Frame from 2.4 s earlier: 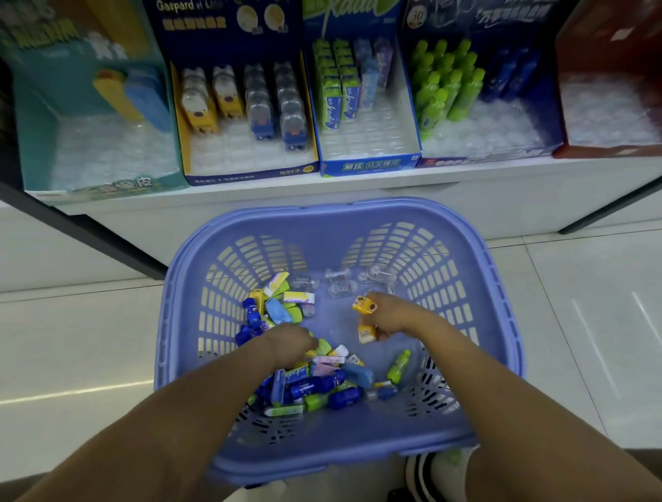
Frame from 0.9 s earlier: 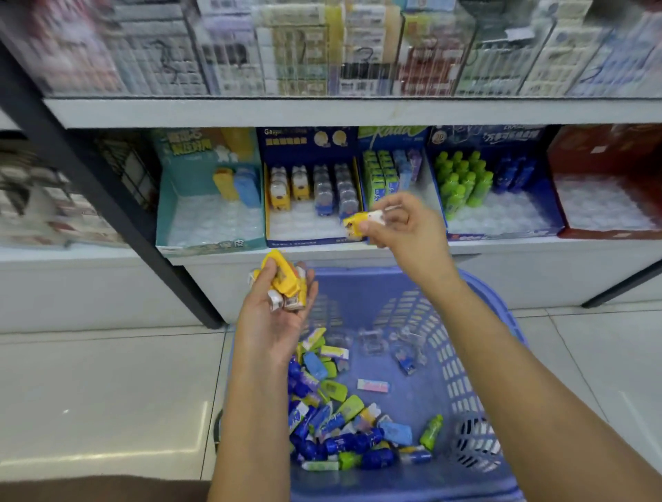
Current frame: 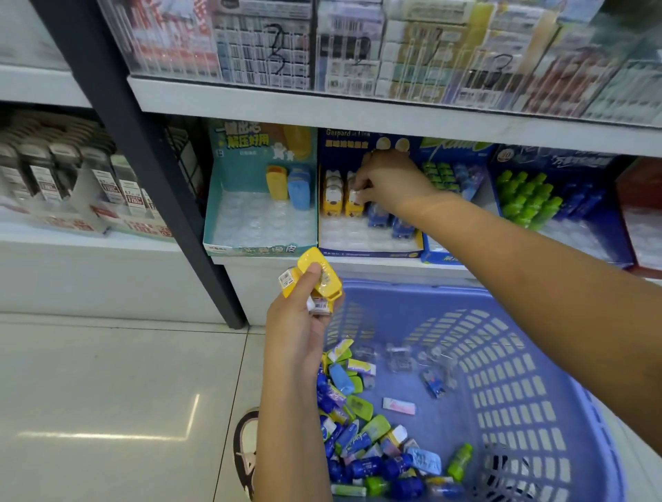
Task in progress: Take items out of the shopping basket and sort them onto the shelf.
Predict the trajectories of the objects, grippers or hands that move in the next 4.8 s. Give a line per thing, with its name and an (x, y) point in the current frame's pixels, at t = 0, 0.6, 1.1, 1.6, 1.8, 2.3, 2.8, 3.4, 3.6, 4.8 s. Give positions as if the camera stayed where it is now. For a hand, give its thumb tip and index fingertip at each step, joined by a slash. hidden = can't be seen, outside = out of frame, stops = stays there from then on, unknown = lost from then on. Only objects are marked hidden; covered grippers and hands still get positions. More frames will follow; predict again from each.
yellow and white character eraser: (320, 304) (336, 272) (348, 200) (338, 207) (333, 208) stops
yellow and white character eraser: (291, 282) (295, 285) (271, 280) (275, 285) (279, 283) (295, 282) (334, 273) (380, 188) (359, 198) (356, 207)
flat yellow cased eraser: (321, 273) (317, 269) (302, 272) (303, 275) (308, 274) (325, 275) (322, 273) (317, 270) (310, 270) (298, 256)
left hand: (317, 268)/(325, 266) (311, 261)/(330, 258) (299, 265)/(310, 262) (305, 276)/(302, 270) (312, 281)/(309, 272) (327, 283)/(323, 276) (366, 296)/(354, 286) (322, 276)/(325, 269) (316, 274)/(319, 268) (274, 248)/(289, 264)
right hand: (361, 187)/(358, 182) (325, 291)/(334, 264) (339, 206)/(344, 194) (337, 208)/(335, 191) (330, 203)/(329, 192) (331, 206)/(330, 193) (327, 271)/(338, 263) (369, 195)/(376, 181) (364, 192)/(352, 187) (295, 263)/(291, 246)

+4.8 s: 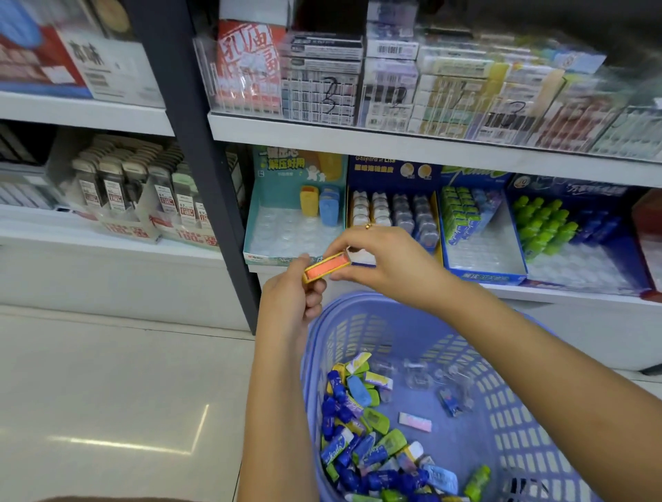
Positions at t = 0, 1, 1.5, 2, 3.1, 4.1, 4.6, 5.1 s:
flat yellow cased eraser: (327, 267) (309, 207) stops
flat green cased eraser: hidden hidden hidden hidden hidden hidden (410, 429) (448, 370)
flat green cased eraser: hidden hidden hidden hidden hidden hidden (407, 413) (429, 351)
dark blue bottle-shaped eraser: hidden hidden hidden hidden hidden (377, 376) (387, 350) (384, 355)
dark blue bottle-shaped eraser: hidden hidden hidden hidden hidden (370, 399) (381, 383) (376, 385)
left hand: (308, 258)/(321, 273) (318, 264)/(311, 238) (311, 256)/(312, 237) (365, 390)/(369, 371) (341, 411)/(348, 404) (397, 392)/(382, 393) (389, 349)/(396, 343) (387, 347)/(395, 346)
right hand: (328, 271)/(325, 256) (309, 200)/(307, 187) (310, 210)/(305, 191) (395, 435)/(377, 398) (382, 419)/(364, 378) (417, 438)/(400, 389) (421, 437)/(410, 403) (454, 358)/(412, 342)

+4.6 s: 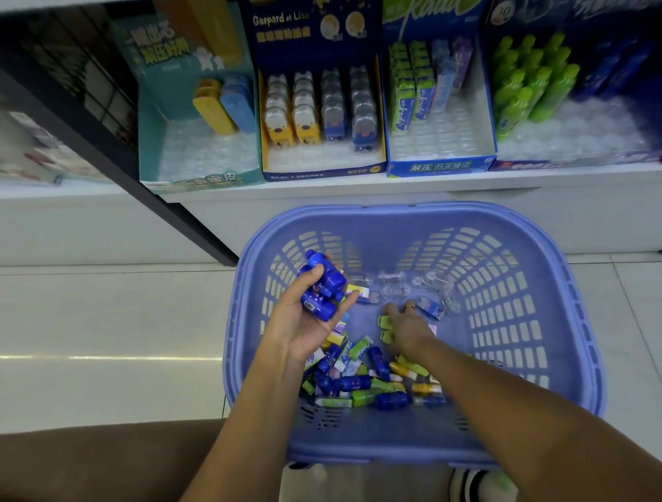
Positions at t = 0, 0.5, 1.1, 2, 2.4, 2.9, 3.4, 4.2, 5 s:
flat green cased eraser: (387, 336) (387, 284) (389, 235) (390, 72) (177, 80) (167, 106) stops
flat green cased eraser: (385, 322) (367, 266) (354, 248) (298, 191) (181, 199) (166, 209) (167, 208) (161, 89) (193, 106)
dark blue bottle-shaped eraser: (324, 270) (322, 275) (321, 259) (266, 204) (152, 215) (141, 224) (143, 225) (141, 224) (156, 225)
dark blue bottle-shaped eraser: (333, 291) (332, 296) (337, 282) (289, 229) (183, 233) (165, 241) (169, 241) (163, 243) hidden
dark blue bottle-shaped eraser: (318, 305) (315, 307) (321, 297) (274, 249) (172, 253) (156, 258) (158, 259) (161, 260) (170, 261)
left hand: (325, 269)/(334, 261) (326, 266)/(333, 265) (326, 239)/(338, 243) (255, 186)/(281, 170) (142, 195)/(160, 184) (128, 207)/(147, 200) (130, 207)/(152, 199) (131, 206)/(147, 207) (144, 207)/(169, 211)
right hand: (397, 342)/(388, 312) (388, 271)/(354, 257) (351, 248)/(377, 237) (391, 73)/(396, 34) (183, 73)/(173, 50) (169, 93)/(169, 86) (170, 87)/(165, 65) (169, 88)/(165, 58) (187, 86)/(184, 76)

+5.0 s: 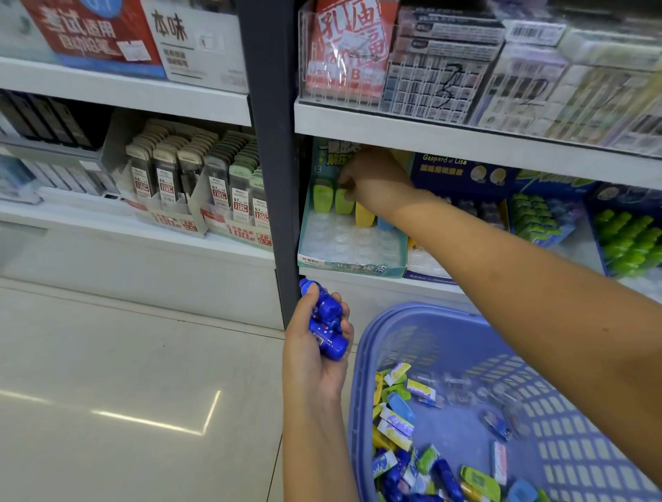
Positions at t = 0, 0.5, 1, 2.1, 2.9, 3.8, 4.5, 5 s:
dark blue bottle-shaped eraser: (323, 301) (351, 302) (517, 310) outside (660, 241) hidden hidden hidden
dark blue bottle-shaped eraser: hidden hidden (468, 324) (617, 335) (635, 333) outside outside outside
dark blue bottle-shaped eraser: (328, 338) (350, 348) (469, 375) (598, 356) (610, 362) (627, 348) (636, 327) (652, 330)
left hand: (322, 284)/(332, 289) (351, 286)/(361, 291) (517, 334)/(509, 326) (633, 314)/(649, 332) (661, 332)/(657, 340) (653, 299)/outside (640, 302)/(656, 310) outside
right hand: (350, 186)/(344, 177) (353, 225)/(352, 221) (524, 302)/(518, 296) outside (648, 232)/(647, 211) outside outside outside

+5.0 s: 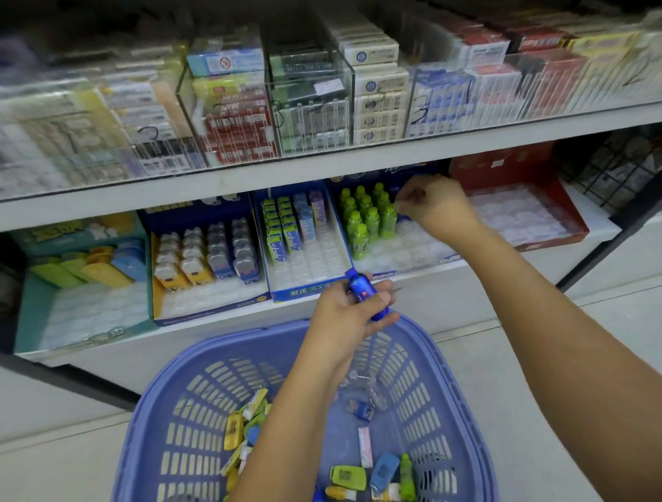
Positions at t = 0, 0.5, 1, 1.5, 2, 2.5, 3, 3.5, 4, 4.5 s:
dark blue bottle-shaped eraser: (366, 294) (445, 198) (441, 206) stops
flat light blue cased eraser: (385, 471) (385, 471) (385, 471) (385, 471) hidden hidden hidden hidden (315, 374) (192, 302)
flat green cased eraser: (349, 477) (349, 477) (349, 477) (349, 477) (349, 477) (316, 475) (306, 479) (322, 391) (276, 379) (165, 362)
flat light blue cased eraser: hidden hidden hidden hidden hidden hidden hidden (289, 383) (231, 378) (116, 371)
dark blue bottle-shaped eraser: hidden hidden hidden (313, 490) (313, 490) (313, 490) (311, 446) (309, 395) (262, 385) (161, 370)
purple and white eraser: hidden hidden hidden hidden hidden hidden hidden (281, 397) (222, 397) (110, 390)
left hand: (385, 292)/(380, 278) (423, 270)/(399, 238) (415, 291)/(402, 246) (382, 302)/(385, 283) (293, 488)/(276, 443) (274, 462)/(256, 421) (280, 461)/(270, 439) (282, 375)/(310, 383) (220, 367)/(274, 358) (97, 360)/(144, 339)
right hand: (397, 204)/(399, 201) (441, 196)/(445, 181) (436, 204)/(439, 190) (390, 254)/(403, 242) (355, 478)/(387, 449) (296, 493)/(317, 470) outside/(306, 482) (298, 405)/(310, 391) (288, 355)/(296, 350) (202, 293)/(206, 274)

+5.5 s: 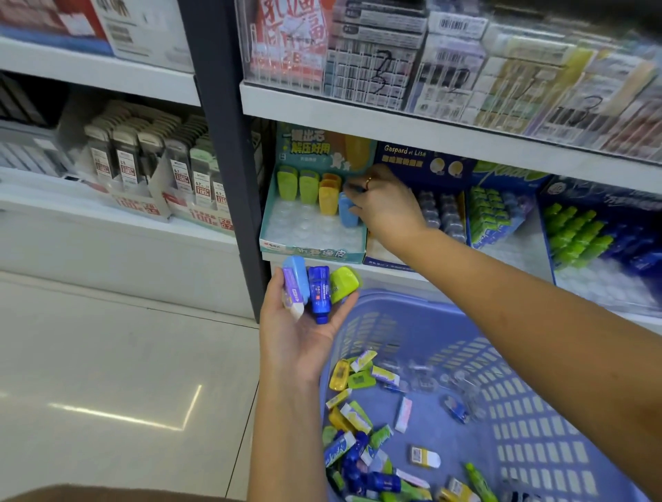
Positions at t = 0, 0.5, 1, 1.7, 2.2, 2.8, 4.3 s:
flat green cased eraser: (343, 283) (323, 274) (312, 198) stops
flat light blue cased eraser: (299, 276) (278, 274) (261, 271) (264, 276) (270, 275) (279, 277) (348, 213)
dark blue bottle-shaped eraser: (320, 292) (302, 289) (287, 285) (290, 291) (297, 291) (302, 296) (314, 296)
purple and white eraser: (293, 291) (271, 289) (253, 287) (258, 291) (265, 291) (272, 294) (300, 296)
left hand: (288, 264)/(314, 257) (264, 264)/(295, 251) (247, 259)/(277, 257) (251, 263)/(277, 261) (259, 262)/(286, 261) (265, 264)/(298, 269) (292, 270)/(319, 264)
right hand: (356, 195)/(353, 189) (326, 300)/(294, 256) (325, 212)/(320, 188) (309, 188)/(307, 182) (312, 198)/(308, 172) (317, 188)/(304, 166) (354, 212)/(350, 198)

